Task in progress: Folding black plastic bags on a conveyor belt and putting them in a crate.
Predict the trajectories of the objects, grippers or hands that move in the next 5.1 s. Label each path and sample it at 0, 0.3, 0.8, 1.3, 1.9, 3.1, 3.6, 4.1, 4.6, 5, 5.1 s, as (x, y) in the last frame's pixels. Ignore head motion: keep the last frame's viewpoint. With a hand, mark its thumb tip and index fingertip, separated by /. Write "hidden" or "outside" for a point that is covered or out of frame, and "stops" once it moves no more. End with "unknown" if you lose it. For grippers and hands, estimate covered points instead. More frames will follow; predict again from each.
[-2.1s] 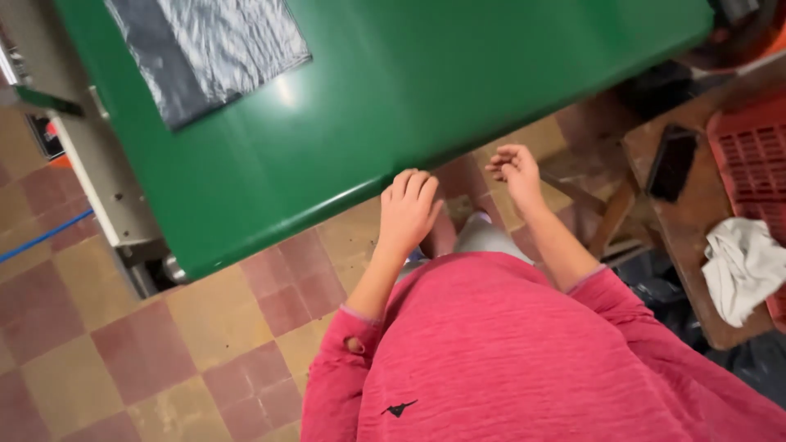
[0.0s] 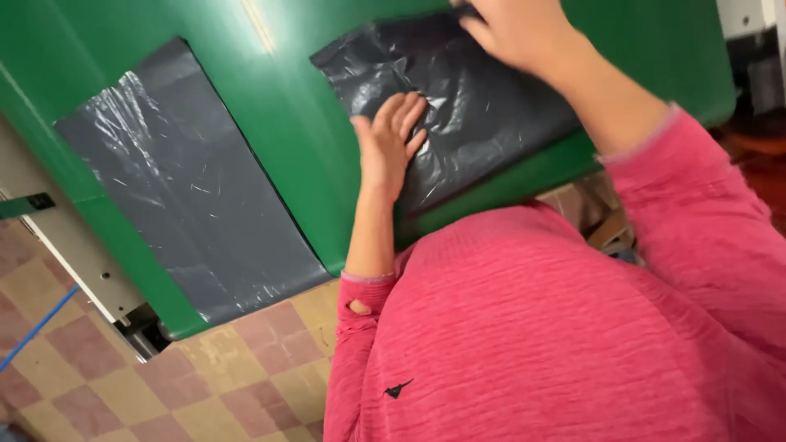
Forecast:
black plastic bag: (461, 108) (461, 104) (524, 76) (544, 105) (267, 216) stops
black plastic bag: (190, 184) (190, 184) (190, 184) (190, 184) (190, 184) (211, 216) (199, 191) (170, 216) (187, 216) (245, 193) (247, 187)
left hand: (374, 115)/(407, 97) (350, 146)/(375, 127) (454, 171)/(447, 168) (461, 99)/(452, 115) (430, 213)/(414, 216) (186, 200)/(168, 185) (212, 201)/(191, 185) (116, 214)/(171, 182) (229, 243)/(220, 243) (237, 181)/(252, 193) (231, 168)/(239, 185)

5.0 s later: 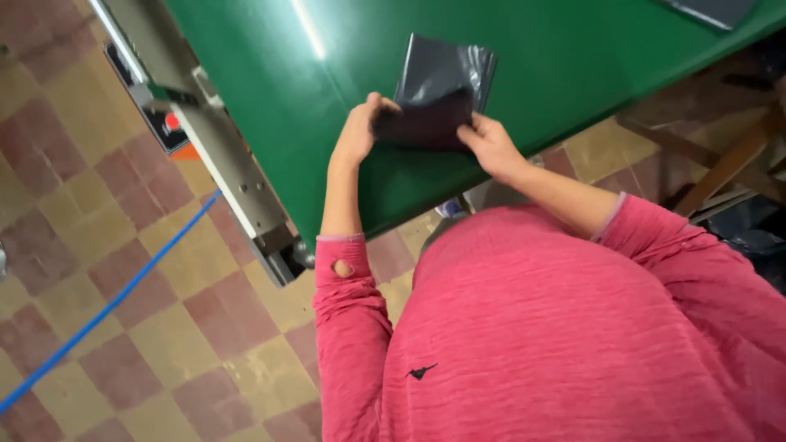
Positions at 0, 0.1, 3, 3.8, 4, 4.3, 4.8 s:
black plastic bag: hidden hidden outside outside (519, 195) (547, 180) (506, 161)
left hand: (385, 106)/(395, 122) (378, 93)/(380, 114) (750, 175)/(743, 149) (479, 264)/(472, 240) (456, 283)/(457, 266) (455, 254)/(448, 251) (418, 137)/(406, 137)
right hand: (456, 137)/(445, 128) (459, 106)/(448, 101) outside (566, 252)/(565, 226) (576, 252)/(570, 248) (628, 225)/(629, 215) (546, 86)/(554, 72)

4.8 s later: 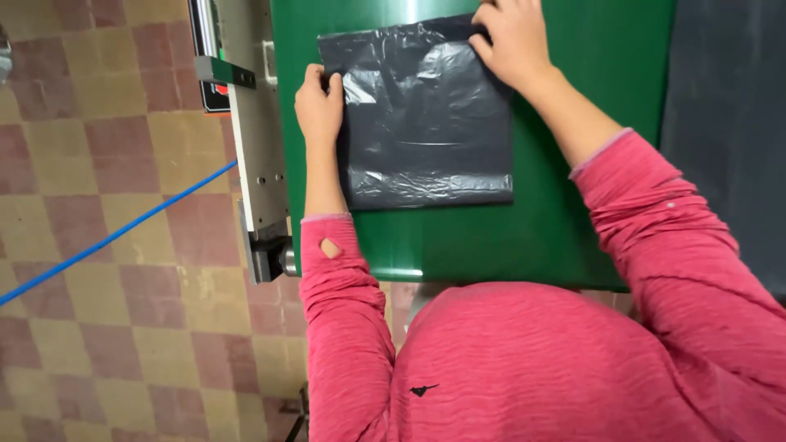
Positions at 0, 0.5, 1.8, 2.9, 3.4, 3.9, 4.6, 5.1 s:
black plastic bag: (421, 117) (434, 91) (453, 105) (491, 155) stops
black plastic bag: (731, 135) (731, 135) (731, 135) (734, 41) (649, 51) (710, 23) outside (781, 55)
left hand: (336, 73)/(324, 71) (331, 79)/(378, 69) (409, 97)/(390, 107) (644, 112)/(637, 116) (555, 14)/(538, 20) (601, 5)/outside (647, 119)/(648, 107) (746, 12)/(691, 44)

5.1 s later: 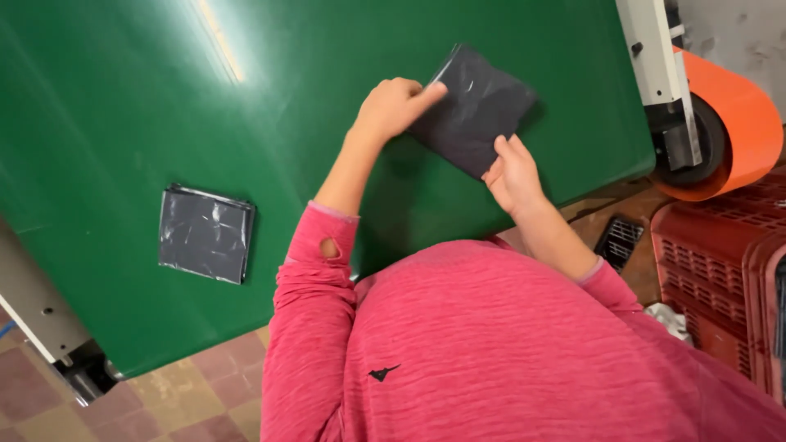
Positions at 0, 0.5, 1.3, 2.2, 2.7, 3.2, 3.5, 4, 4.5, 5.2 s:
black plastic bag: (473, 110) (489, 103) (289, 206) (545, 341) outside (744, 383) (778, 410) hidden hidden hidden
black plastic bag: hidden hidden hidden hidden hidden hidden hidden hidden (423, 367) (330, 374)
left hand: (437, 82)/(421, 107) (452, 92)/(447, 84) (258, 203)/(224, 188) (508, 386)/(522, 378) outside (733, 428)/(750, 422) outside (429, 432)/(424, 419) outside outside
right hand: (500, 136)/(489, 120) (501, 129)/(499, 117) (296, 225)/(306, 196) (584, 384)/(597, 377) outside (748, 413)/(784, 425) (760, 424)/outside (452, 434)/(449, 422) (389, 418)/(402, 406) outside

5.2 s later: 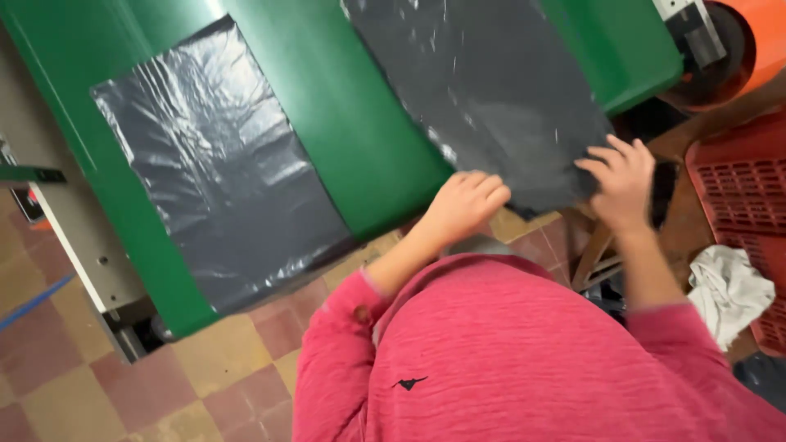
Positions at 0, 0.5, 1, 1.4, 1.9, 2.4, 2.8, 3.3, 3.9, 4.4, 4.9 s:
black plastic bag: (491, 92) (432, 81) (422, 70) (441, 83) (452, 76) (488, 67) (477, 94) (489, 109) stops
black plastic bag: (219, 169) (219, 169) (219, 169) (219, 169) (219, 169) (219, 169) (219, 169) (219, 169) (246, 179) (232, 109) (237, 114)
left hand: (495, 203)/(499, 195) (348, 71)/(338, 79) (367, 68)/(349, 57) (321, 107)/(362, 82) (410, 146)/(391, 119) (466, 127)/(463, 127) (441, 87)/(426, 92) (377, 198)/(373, 209) (245, 297)/(245, 299) (151, 117)/(151, 106) (177, 110)/(159, 94)
right hand: (601, 180)/(584, 162) outside outside (506, 82)/(504, 75) (514, 100)/(510, 92) (466, 149)/(452, 125) (503, 111)/(488, 109) (450, 223)/(450, 223) (380, 249)/(377, 240) (310, 70)/(301, 67) (278, 60)/(274, 31)

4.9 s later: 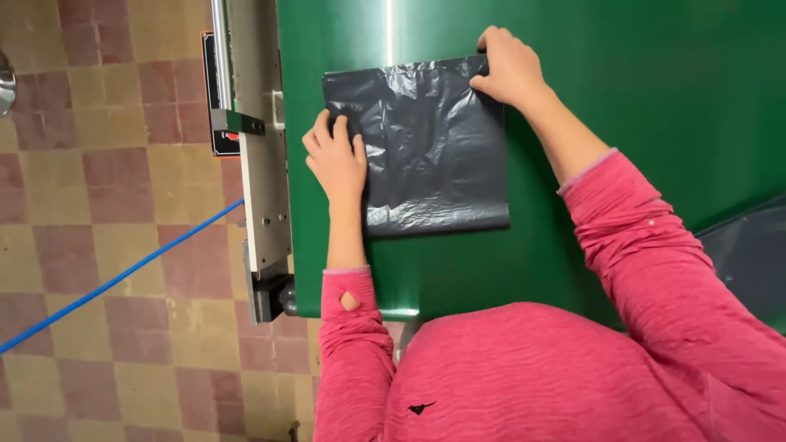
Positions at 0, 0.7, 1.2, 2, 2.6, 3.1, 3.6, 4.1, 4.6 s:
black plastic bag: (420, 147) (432, 127) (440, 160) (465, 148) (783, 58) (721, 93) outside outside hidden
left hand: (359, 135)/(345, 117) (323, 131)/(327, 104) (397, 219)/(392, 215) (435, 138)/(417, 136) (759, 15)/(722, 13) (712, 62)/(698, 33) outside outside outside
right hand: (474, 75)/(482, 39) (505, 158)/(500, 154) (447, 216)/(426, 196) (483, 159)/(485, 160) outside (784, 108)/outside outside outside unknown

